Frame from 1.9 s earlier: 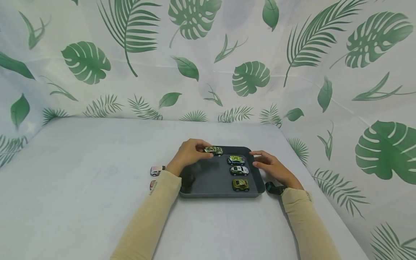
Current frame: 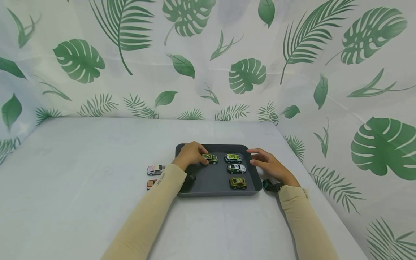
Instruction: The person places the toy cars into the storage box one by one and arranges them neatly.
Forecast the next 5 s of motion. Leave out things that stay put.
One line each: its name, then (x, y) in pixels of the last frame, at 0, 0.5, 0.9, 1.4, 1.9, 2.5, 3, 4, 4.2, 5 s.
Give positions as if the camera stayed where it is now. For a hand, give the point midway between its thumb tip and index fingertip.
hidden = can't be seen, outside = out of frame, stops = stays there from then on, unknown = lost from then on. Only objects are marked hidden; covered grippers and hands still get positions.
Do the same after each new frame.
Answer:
left hand: (215, 158) (215, 158) (214, 156) (215, 153) (214, 152) (213, 153) (210, 155) (197, 157) (194, 157) (180, 158)

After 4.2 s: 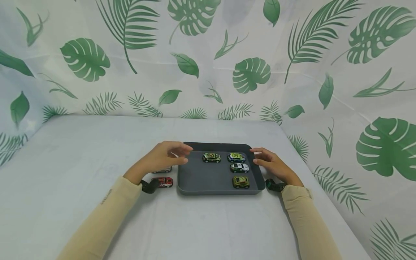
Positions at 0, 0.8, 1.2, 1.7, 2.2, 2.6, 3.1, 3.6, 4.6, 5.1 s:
pink and white toy car: (162, 170) (162, 170) (162, 170) (162, 170) (162, 170) (161, 169) (161, 168) (161, 167) (162, 158) (165, 157)
left hand: (197, 156) (183, 157) (179, 156) (174, 159) (171, 165) (171, 168) (170, 169) (171, 167) (172, 157) (176, 156)

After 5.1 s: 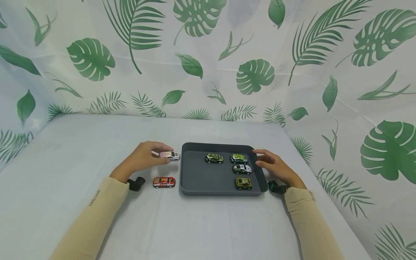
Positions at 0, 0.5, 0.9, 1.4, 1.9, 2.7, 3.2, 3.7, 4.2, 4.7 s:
pink and white toy car: (170, 156) (173, 156) (179, 155) (185, 156) (191, 155) (201, 154) (209, 154) (215, 154) (218, 153) (219, 155)
left hand: (178, 156) (182, 157) (188, 157) (195, 157) (200, 156) (210, 154) (217, 154) (222, 154) (226, 153) (227, 154)

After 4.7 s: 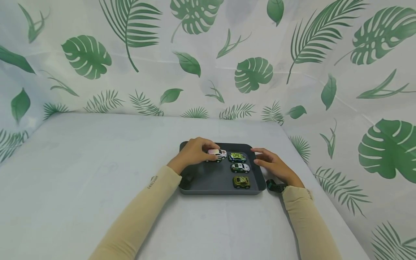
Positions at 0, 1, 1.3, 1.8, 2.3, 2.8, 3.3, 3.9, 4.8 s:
pink and white toy car: (217, 154) (216, 165) (214, 167) stops
left hand: (225, 153) (225, 164) (223, 166) (222, 167) (222, 167) (221, 165) (223, 161) (222, 157) (218, 158)

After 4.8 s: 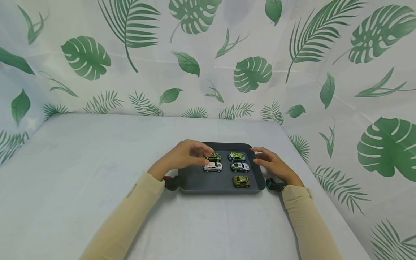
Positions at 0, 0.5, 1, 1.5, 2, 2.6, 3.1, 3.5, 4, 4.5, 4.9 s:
left hand: (217, 158) (210, 160) (203, 164) (194, 166) (185, 167) (180, 173) (174, 180) (173, 182) (172, 182) (172, 178) (171, 175)

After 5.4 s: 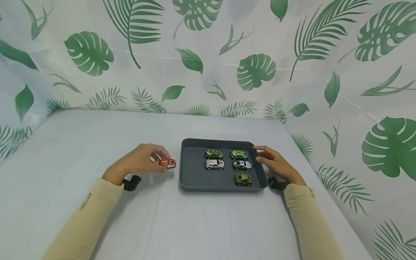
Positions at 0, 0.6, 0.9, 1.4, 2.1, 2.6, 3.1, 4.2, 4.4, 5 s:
red and orange toy car: (167, 163) (173, 163) (177, 164) (184, 165) (192, 169) (197, 170) (203, 171) (213, 174) (214, 175) (216, 178)
left hand: (174, 166) (182, 165) (186, 166) (193, 167) (202, 171) (208, 172) (214, 173) (224, 175) (225, 176) (227, 178)

